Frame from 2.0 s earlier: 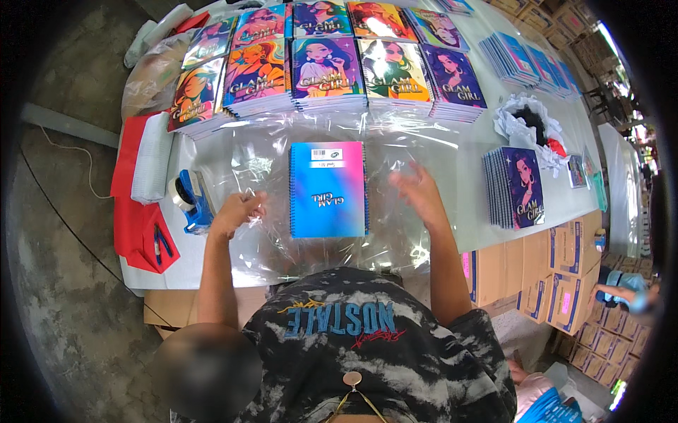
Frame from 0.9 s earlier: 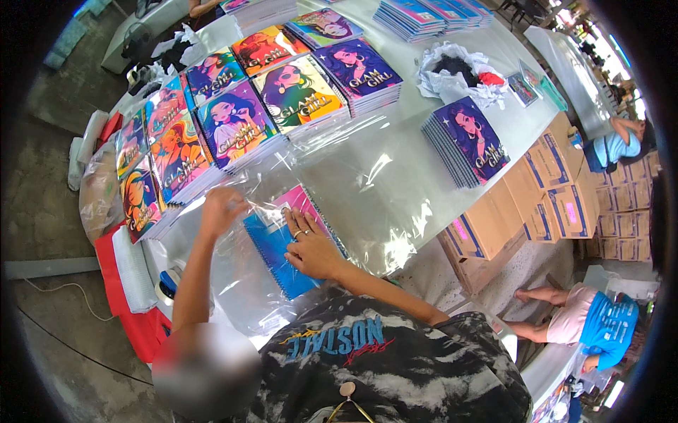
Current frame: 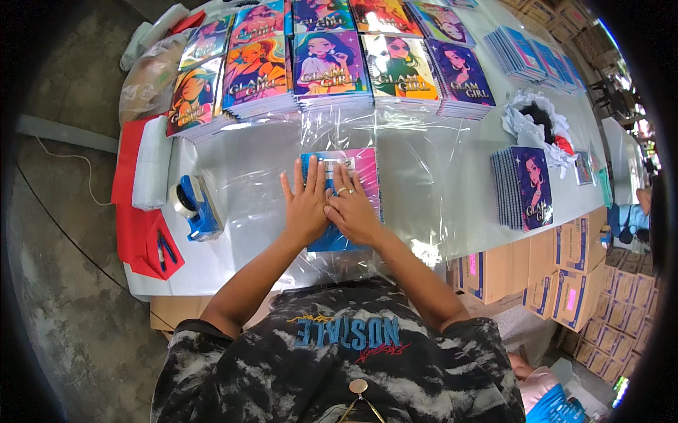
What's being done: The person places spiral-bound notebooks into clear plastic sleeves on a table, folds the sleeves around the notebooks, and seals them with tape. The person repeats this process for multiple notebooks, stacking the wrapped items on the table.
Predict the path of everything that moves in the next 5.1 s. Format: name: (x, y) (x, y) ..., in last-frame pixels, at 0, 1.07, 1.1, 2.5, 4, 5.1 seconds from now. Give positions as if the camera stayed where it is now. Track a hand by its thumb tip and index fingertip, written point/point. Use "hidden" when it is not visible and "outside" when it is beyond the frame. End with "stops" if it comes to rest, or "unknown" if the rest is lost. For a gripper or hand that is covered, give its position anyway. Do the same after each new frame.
left hand: (328, 191)/(321, 164) (319, 261)/(299, 252) (318, 258)/(297, 251) (202, 227)/(193, 223) (306, 180)/(292, 162) (259, 188)/(230, 142)
right hand: (325, 209)/(329, 206) (327, 210)/(338, 216) (327, 210)/(338, 215) (334, 216)/(322, 177) (358, 182)/(380, 153) (368, 236)/(364, 227)

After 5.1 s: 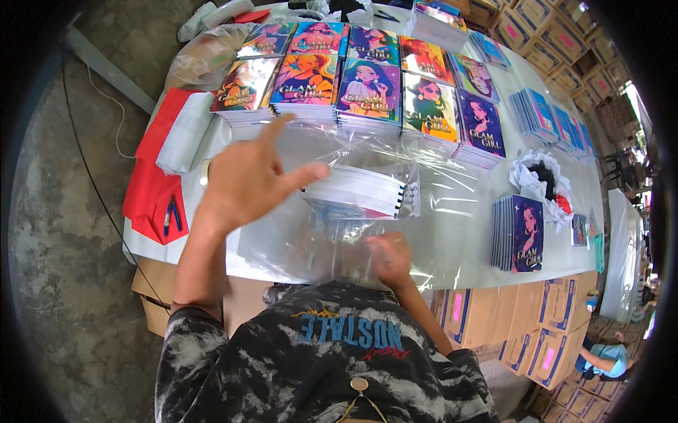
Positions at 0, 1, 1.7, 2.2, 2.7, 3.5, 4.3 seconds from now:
stack of spiral notebooks with blue-pink cover: (358, 192) (359, 183) (363, 184) (358, 183) (344, 192) (352, 188) (340, 183)
clear plastic sheet: (358, 197) (359, 186) (354, 184) (354, 189) (350, 194) (354, 191) (341, 182)
left hand: (302, 166)/(287, 123) (355, 204)/(359, 183) (339, 82)/(337, 68) (289, 210)/(291, 199) (213, 197)/(217, 203) (354, 209)/(349, 230) (321, 194)/(305, 171)
right hand: (372, 247)/(372, 238) (405, 189)/(435, 174) (353, 207)/(351, 184) (357, 206)/(356, 205) (365, 203)/(363, 209) (364, 214)/(358, 192) (360, 205)/(377, 162)

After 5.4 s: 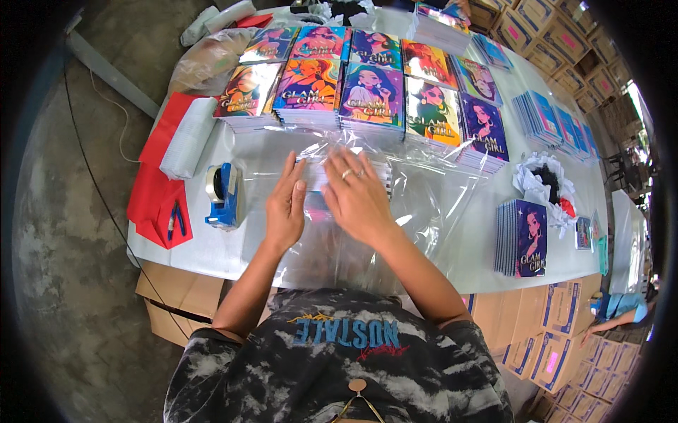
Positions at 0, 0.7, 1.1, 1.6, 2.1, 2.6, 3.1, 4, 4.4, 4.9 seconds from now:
stack of spiral notebooks with blue-pink cover: (347, 182) (352, 180) (352, 179) (342, 185) (336, 187) (339, 186) (332, 211) (541, 239) stops
clear plastic sheet: (347, 182) (352, 180) (352, 177) (342, 185) (336, 187) (339, 186) (332, 211) (541, 239) stops
dark purple spiral notebook: (484, 127) (484, 127) (484, 127) (484, 127) (484, 127) (484, 127) (484, 127) (484, 127) (486, 126) (559, 196)
left hand: (310, 184)/(301, 160) (319, 142)/(322, 116) (344, 169)/(348, 156) (250, 200)/(244, 191) (209, 232)/(216, 235) (340, 208)/(342, 230) (298, 214)/(313, 225) (527, 221)/(508, 205) (490, 159)/(494, 136) (457, 103)/(451, 85)
right hand: (326, 188)/(329, 159) (340, 205)/(333, 182) (344, 204)/(336, 185) (354, 203)/(349, 204) (360, 199)/(353, 200) (355, 202)/(352, 197) (351, 224)/(332, 199) (531, 285)/(546, 277) (525, 276)/(552, 294) (561, 212)/(559, 204)

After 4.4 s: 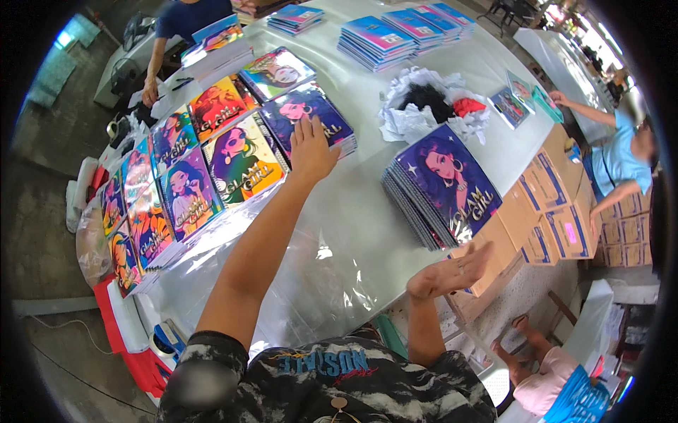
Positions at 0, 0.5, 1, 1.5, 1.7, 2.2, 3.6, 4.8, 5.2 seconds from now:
dark purple spiral notebook: (305, 118) (428, 131) (481, 278) outside outside (275, 295) (278, 297) hidden hidden
yellow and green spiral notebook: (244, 159) (245, 158) (231, 139) (128, 308) (135, 332) (151, 332) hidden hidden hidden
orange and pink spiral notebook: (149, 231) (149, 231) (149, 231) (149, 231) (149, 231) (149, 231) (234, 297) (218, 272) (218, 272)
left hand: (334, 146)/(319, 122) (246, 140)/(232, 125) (218, 138)/(201, 135) (122, 346)/(114, 339) (128, 369)/(123, 362) (124, 373)/(119, 351) (254, 338)/(241, 319) (175, 266)/(175, 246) (115, 213)/(100, 216)
right hand: (433, 271)/(487, 263) (441, 151)/(438, 136) (484, 320)/(495, 274) outside outside (276, 319)/(267, 296) (267, 267)/(247, 256) (236, 164)/(236, 148) (169, 161)/(175, 141)

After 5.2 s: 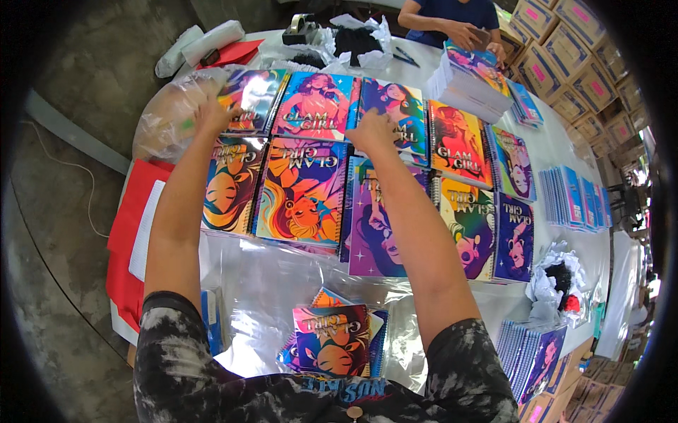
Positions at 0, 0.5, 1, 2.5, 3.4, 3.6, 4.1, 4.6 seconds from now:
rainbow and purple spiral notebook: (250, 100) (340, 103) (330, 99) (326, 342) (286, 311) (286, 311) hidden hidden
pink and light blue spiral notebook: (315, 106) (313, 89) (311, 73) hidden hidden hidden hidden hidden
navy and teal spiral notebook: (393, 119) (489, 101) (534, 246) hidden hidden hidden hidden hidden
red and orange spiral notebook: (459, 143) (459, 143) (459, 143) (466, 141) (352, 317) (325, 349) (333, 367) hidden
green and lilac notebook with blue-pink back: (512, 162) (512, 162) (512, 162) (512, 162) (513, 162) (539, 156) (321, 319) (347, 343)
left hand: (236, 109)/(213, 94) (324, 109)/(301, 102) (306, 101)/(294, 90) (305, 365)/(284, 341) unknown
right hand: (359, 127)/(381, 115) (485, 138)/(487, 119) (529, 294)/(542, 268) (435, 151)/(446, 145) (526, 186)/(544, 195) (539, 182)/(549, 176) (373, 344)/(389, 320) (367, 341)/(376, 320)

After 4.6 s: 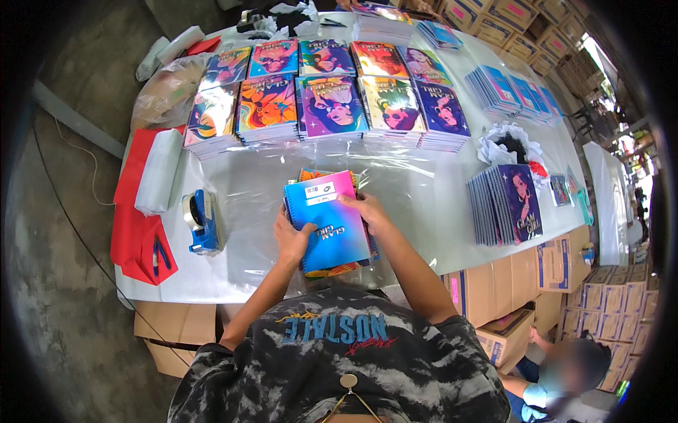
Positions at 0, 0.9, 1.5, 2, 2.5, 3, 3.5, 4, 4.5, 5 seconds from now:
green and lilac notebook with blue-pink back: (327, 221) (333, 265) (338, 302) (335, 289) (319, 201) (318, 206) stops
left hand: (309, 225)/(285, 204) (302, 284)/(271, 225) (304, 267)/(303, 251) (308, 276)/(306, 260) (310, 227)/(305, 221) (254, 212)/(239, 207) (253, 196)/(238, 194) (255, 218)/(258, 217) (259, 234)/(257, 231) (242, 238)/(243, 246)
right hand: (339, 199)/(346, 194) (365, 281)/(383, 207) (357, 253)/(352, 241) (354, 252)/(351, 238) (335, 219)/(347, 229) (397, 218)/(406, 210) (395, 213)/(402, 207) (390, 221)/(391, 220) (416, 205)/(424, 202) (439, 183)/(438, 180)

